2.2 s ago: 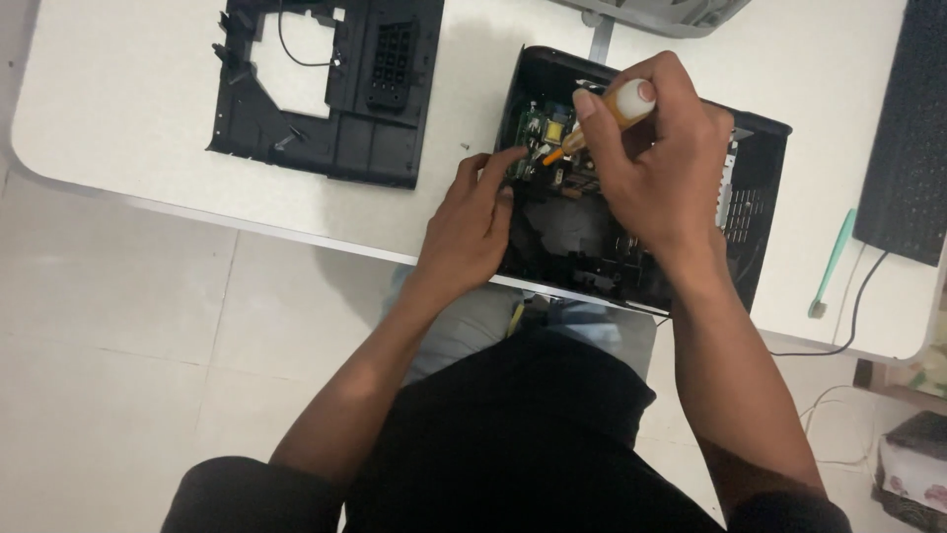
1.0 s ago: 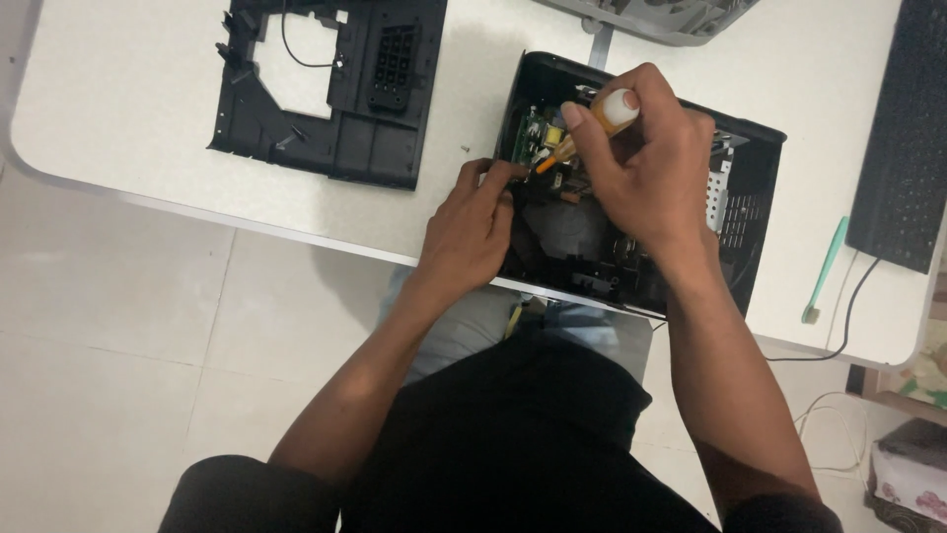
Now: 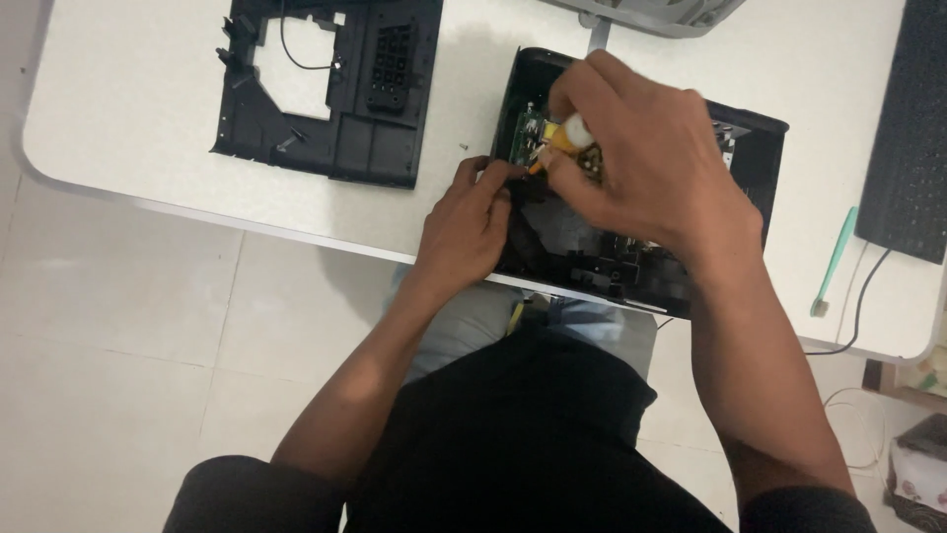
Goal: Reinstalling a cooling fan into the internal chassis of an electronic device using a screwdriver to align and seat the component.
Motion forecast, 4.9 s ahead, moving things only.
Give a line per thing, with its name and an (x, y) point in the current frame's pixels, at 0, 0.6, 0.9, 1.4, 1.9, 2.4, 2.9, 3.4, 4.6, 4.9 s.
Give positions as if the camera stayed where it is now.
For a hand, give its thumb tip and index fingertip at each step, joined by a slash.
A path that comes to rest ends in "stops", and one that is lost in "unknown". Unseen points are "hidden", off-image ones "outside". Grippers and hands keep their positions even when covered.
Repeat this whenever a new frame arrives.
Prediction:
right hand: (555, 151)/(564, 112) (543, 114)/(599, 108) (522, 122)/(579, 126) (521, 144)/(537, 110) (538, 143)/(558, 108) (515, 152)/(584, 118) (548, 145)/(601, 112) (528, 131)/(536, 113) (523, 128)/(611, 111) (520, 135)/(603, 105)

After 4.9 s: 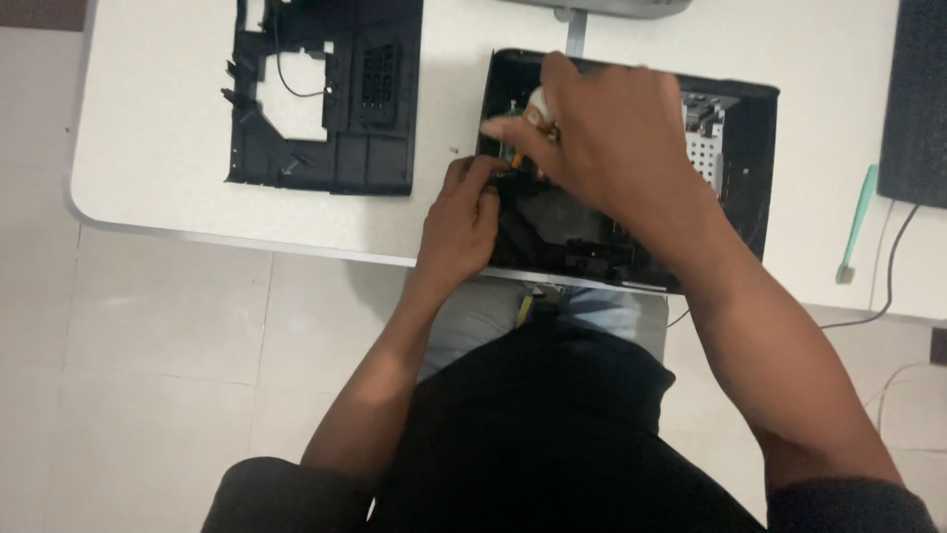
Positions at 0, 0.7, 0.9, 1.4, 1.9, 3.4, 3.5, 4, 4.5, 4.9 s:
orange-handled screwdriver: (531, 129) (530, 132) (526, 133) (525, 138) (535, 128) (632, 83) (688, 105) (732, 184) (721, 189) (709, 187)
left hand: (487, 189)/(508, 165) (486, 191)/(508, 167) (489, 192)/(503, 159) (489, 190)/(510, 165) (488, 191)/(509, 168) (516, 182)/(514, 159) (530, 181)/(516, 142) (543, 169)/(542, 145) (491, 134)/(494, 93) (382, 154)/(387, 139)
right hand: (489, 130)/(566, 91) (494, 131)/(500, 96) (485, 136)/(537, 115) (521, 151)/(536, 120) (482, 117)/(578, 141) (654, 46)/(698, 87) (746, 84)/(742, 102) (732, 218)/(745, 180) (725, 220)/(734, 194) (717, 219)/(732, 192)

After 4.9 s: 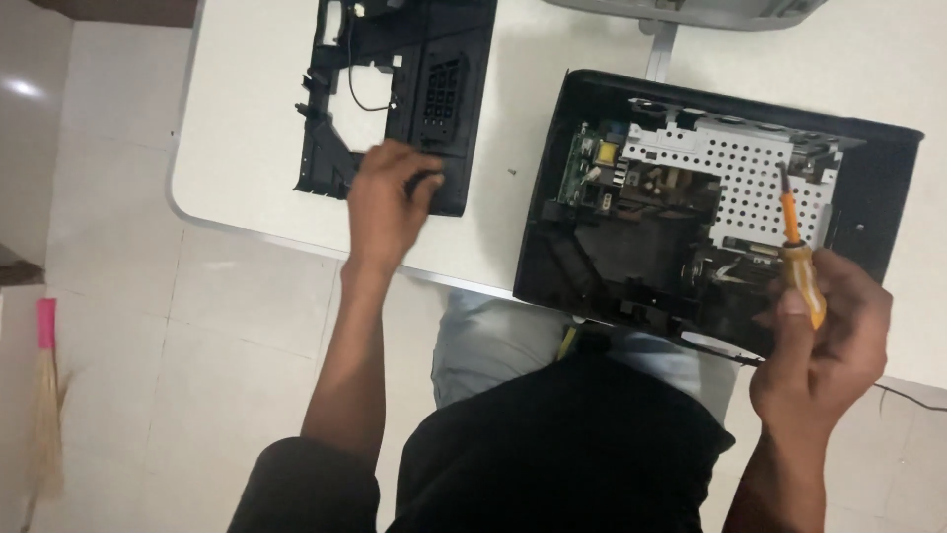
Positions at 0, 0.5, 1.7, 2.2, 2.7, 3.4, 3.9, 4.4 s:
orange-handled screwdriver: (796, 252) (797, 250) (725, 295) (725, 291) (723, 293) (726, 283) (738, 278) (738, 279)
small metal screw: (512, 172) (514, 167) (653, 231) (657, 233) (663, 243) (674, 226) (681, 209) (687, 208)
left hand: (435, 177)/(441, 163) (509, 175)/(515, 158) (649, 225)/(653, 208) (653, 234)/(655, 217) (656, 232)/(678, 231) (678, 223)/(687, 217) (596, 139)/(602, 117) outside
right hand: (802, 293)/(827, 259) (802, 294)/(828, 263) (736, 313)/(746, 299) (733, 311)/(740, 297) (726, 308)/(733, 294) (744, 297)/(742, 278) (765, 305)/(761, 275) (763, 302)/(762, 273)

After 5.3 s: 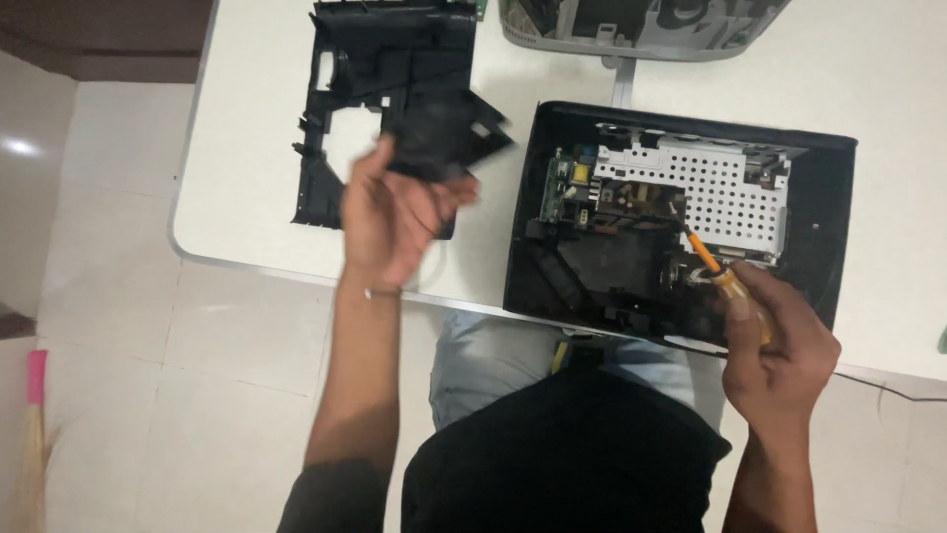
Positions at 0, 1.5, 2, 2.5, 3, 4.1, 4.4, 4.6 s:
orange-handled screwdriver: (722, 275) (746, 265) stops
black cooling fan: (447, 136) (536, 214) (571, 252) (572, 265) (569, 262) (573, 274) (571, 271) (573, 250)
small metal screw: (675, 207) (708, 191) (704, 191) (703, 192) stops
left hand: (387, 141)/(446, 130) (569, 243)/(532, 170) (617, 290)/(587, 203) (610, 276)/(584, 226) (604, 268)/(570, 213) (599, 312)/(594, 251) (571, 324)/(582, 267) (573, 295)/(571, 259)
right hand: (744, 300)/(745, 269) (768, 290)/(773, 258) (767, 291)/(771, 257) stops

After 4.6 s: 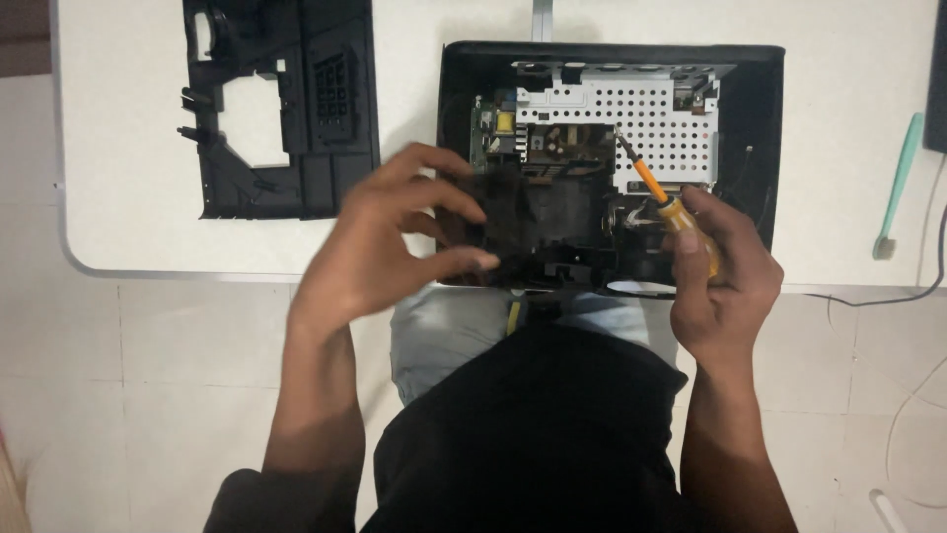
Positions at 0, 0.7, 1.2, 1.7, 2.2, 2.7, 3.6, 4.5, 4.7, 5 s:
black cooling fan: (485, 215) (459, 133) (456, 156) (431, 143) (433, 200) (462, 236) (515, 261) (490, 239) (485, 248) (501, 249)
left hand: (492, 264)/(484, 225) (437, 158)/(418, 96) (410, 165)/(427, 125) (396, 151)/(391, 111) (473, 251)/(407, 159) (515, 278)/(465, 222) (544, 290)/(523, 223) (451, 227)/(486, 195) (440, 225)/(491, 213) (442, 223)/(506, 217)

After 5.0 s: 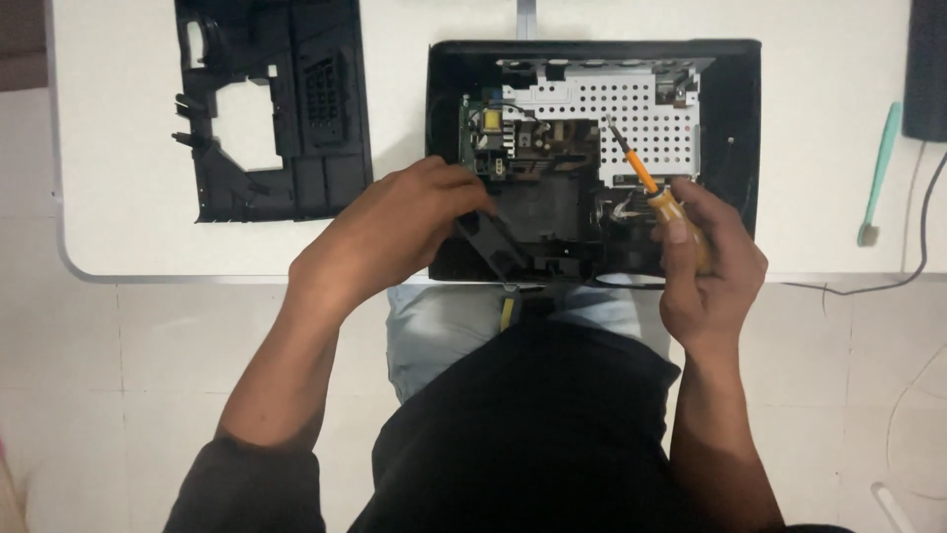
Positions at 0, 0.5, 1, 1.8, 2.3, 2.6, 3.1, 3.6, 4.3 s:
black cooling fan: (488, 241) (493, 218) (487, 231) (504, 245) (506, 246) (504, 246) (508, 233) (493, 219) (490, 227)
left hand: (430, 218)/(492, 210) (452, 200)/(500, 186) (448, 214)/(500, 191) (488, 249)/(508, 244) (495, 252)/(523, 248) (508, 268)/(515, 243) (523, 267)/(530, 212) (513, 244)/(503, 180) (511, 252)/(495, 202)

